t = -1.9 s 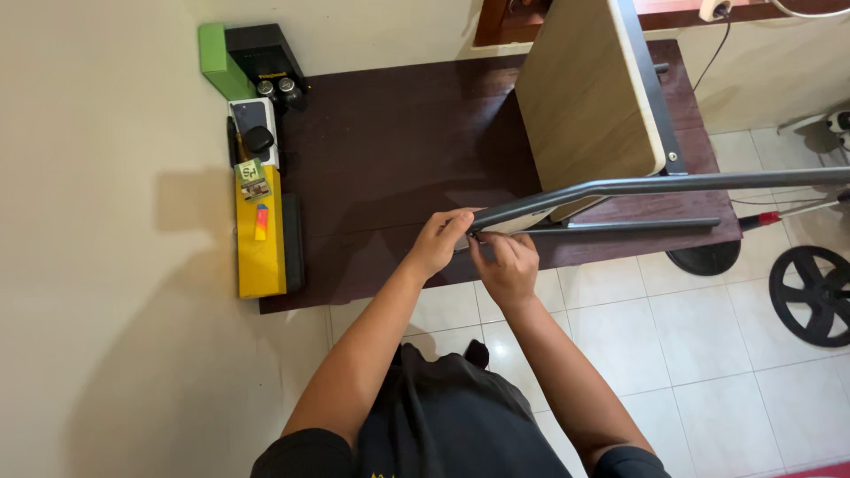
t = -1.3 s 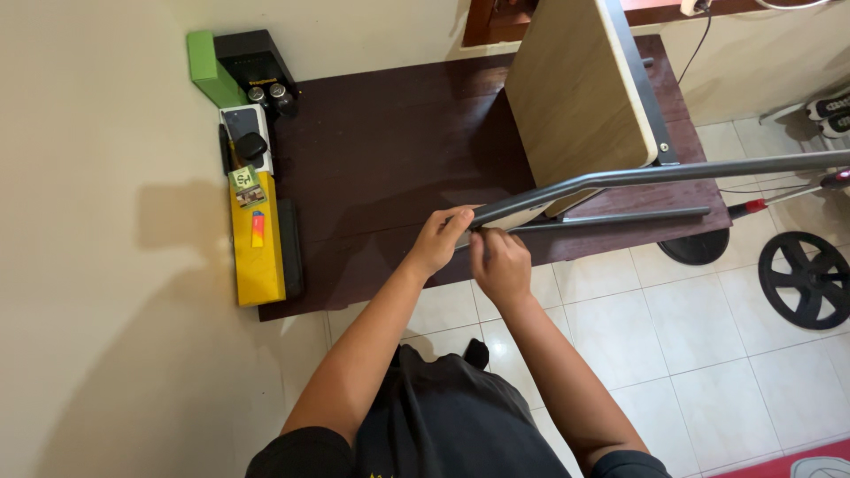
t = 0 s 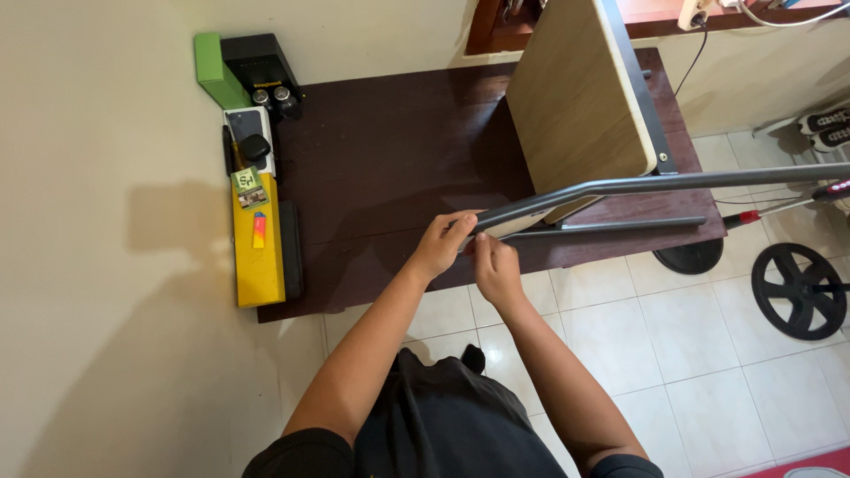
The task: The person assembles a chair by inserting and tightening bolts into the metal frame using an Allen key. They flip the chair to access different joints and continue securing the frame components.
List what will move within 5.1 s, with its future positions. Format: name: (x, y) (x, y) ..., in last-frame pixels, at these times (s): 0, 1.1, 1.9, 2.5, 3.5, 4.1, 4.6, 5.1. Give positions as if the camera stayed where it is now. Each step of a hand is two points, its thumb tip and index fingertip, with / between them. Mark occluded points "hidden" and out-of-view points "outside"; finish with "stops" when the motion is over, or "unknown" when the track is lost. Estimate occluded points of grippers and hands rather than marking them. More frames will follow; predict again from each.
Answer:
right hand: (481, 235)/(469, 252) (499, 262)/(492, 255) (494, 264)/(487, 264) (500, 263)/(492, 261) (507, 252)/(499, 248) (498, 262)/(494, 255) stops

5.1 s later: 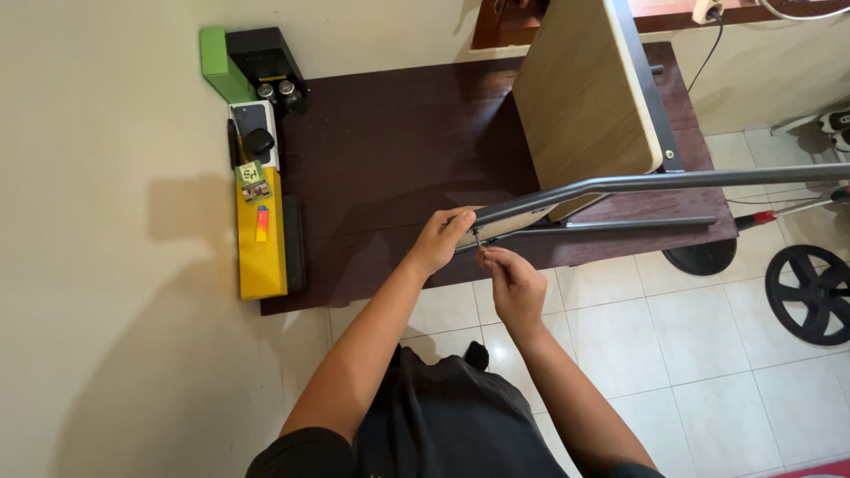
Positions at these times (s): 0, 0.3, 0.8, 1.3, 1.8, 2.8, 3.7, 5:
right hand: (490, 258)/(488, 253) (492, 257)/(489, 255) (482, 262)/(479, 253) (478, 258)/(483, 251) (478, 256)/(483, 250) (485, 250)/(479, 253) (484, 246)/(467, 266) (476, 249)/(470, 277)

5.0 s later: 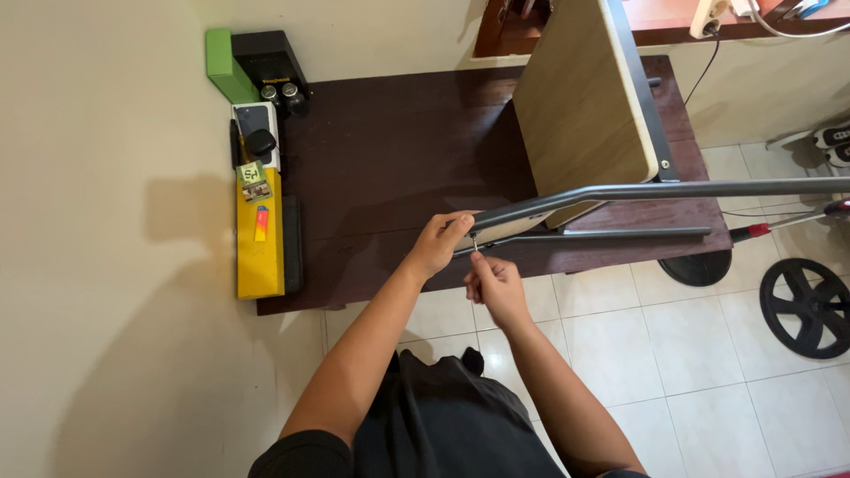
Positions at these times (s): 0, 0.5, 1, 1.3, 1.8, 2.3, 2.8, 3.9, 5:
small silver Allen key: (475, 247) (473, 248) (475, 246) (474, 245) (474, 245) (473, 244) (473, 246) (473, 243) (498, 259)
right hand: (475, 253)/(469, 280) (480, 248)/(476, 272) (478, 253)/(467, 269) (485, 249)/(471, 263) (471, 254)/(458, 262) (461, 263)/(471, 254) (489, 247)/(471, 265) (475, 251)/(463, 256) (509, 260)/(507, 258)

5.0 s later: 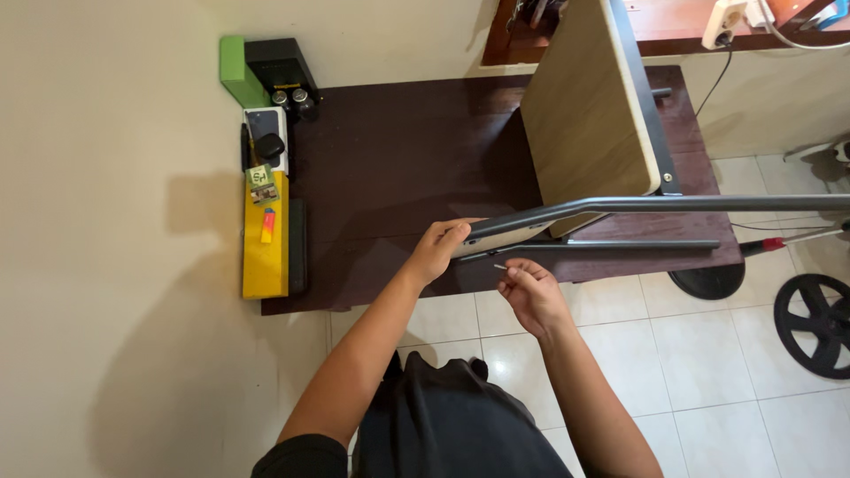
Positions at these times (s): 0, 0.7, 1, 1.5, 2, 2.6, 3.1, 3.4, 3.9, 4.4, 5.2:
small silver Allen key: (502, 267) (495, 265) (487, 259) (473, 249) stops
right hand: (513, 269)/(510, 266) (491, 271)/(489, 260) (493, 266)/(478, 262) (480, 258)/(480, 250) (482, 253)/(477, 249) (484, 260)/(475, 248) (478, 250)/(491, 251) (476, 251)/(488, 253) (475, 251)/(486, 253) (477, 251)/(479, 260) (474, 255)/(472, 251)

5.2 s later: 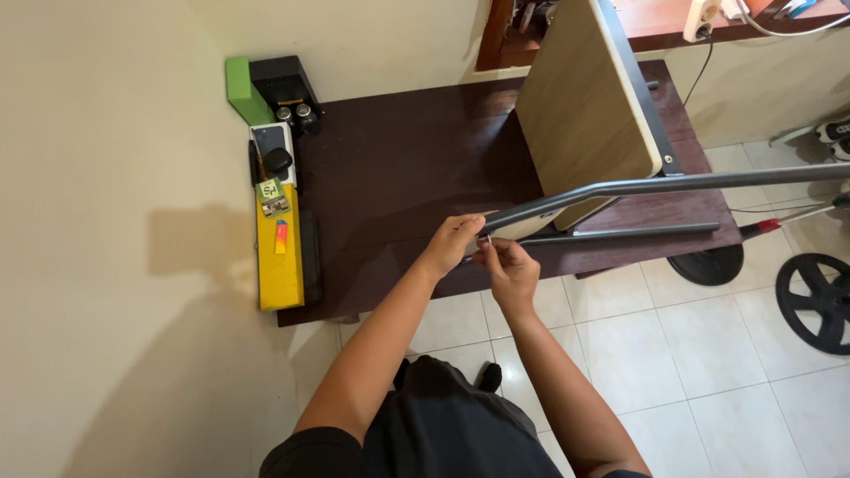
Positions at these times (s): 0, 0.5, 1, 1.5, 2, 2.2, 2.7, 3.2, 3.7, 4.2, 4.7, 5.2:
right hand: (488, 245)/(485, 241) (493, 253)/(499, 244) (488, 245)/(491, 240) (492, 242)/(488, 239) (498, 247)/(490, 234) (494, 246)/(488, 235) (501, 241)/(502, 239) (498, 233)/(507, 241) (488, 235)/(502, 239) (489, 238)/(504, 233) (487, 236)/(501, 242) (481, 234)/(507, 233)

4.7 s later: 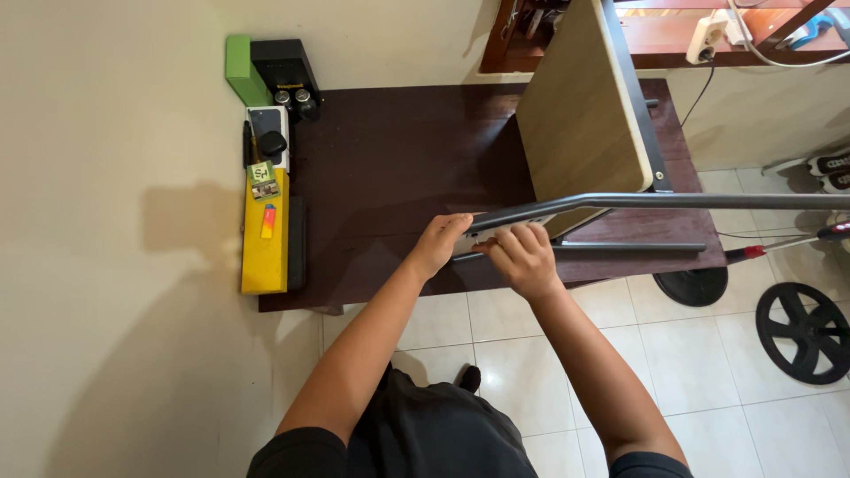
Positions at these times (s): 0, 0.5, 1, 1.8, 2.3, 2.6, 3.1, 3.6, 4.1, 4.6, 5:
small silver Allen key: (479, 243) (477, 242) (478, 241) (492, 255) (460, 286) hidden hidden hidden hidden hidden hidden
small dark bolt: hidden hidden hidden hidden hidden hidden hidden hidden (475, 287) (553, 242) (547, 234)
left hand: (467, 218)/(487, 219) (468, 220)/(489, 220) (470, 221)/(493, 222) (468, 220)/(486, 220) (419, 300)/(408, 277) (377, 307)/(365, 285) (364, 290)/(355, 265) (356, 286)/(350, 260) (457, 306)/(458, 296) (530, 228)/(533, 187) (531, 218)/(525, 211)
right hand: (478, 242)/(492, 249) (472, 240)/(498, 240) (468, 241)/(493, 240) (482, 260)/(488, 259) (440, 292)/(451, 292) (397, 269)/(395, 266) (363, 254)/(360, 238) (368, 253)/(370, 245) (476, 289)/(480, 287) (553, 250)/(555, 245) (550, 238)/(549, 233)

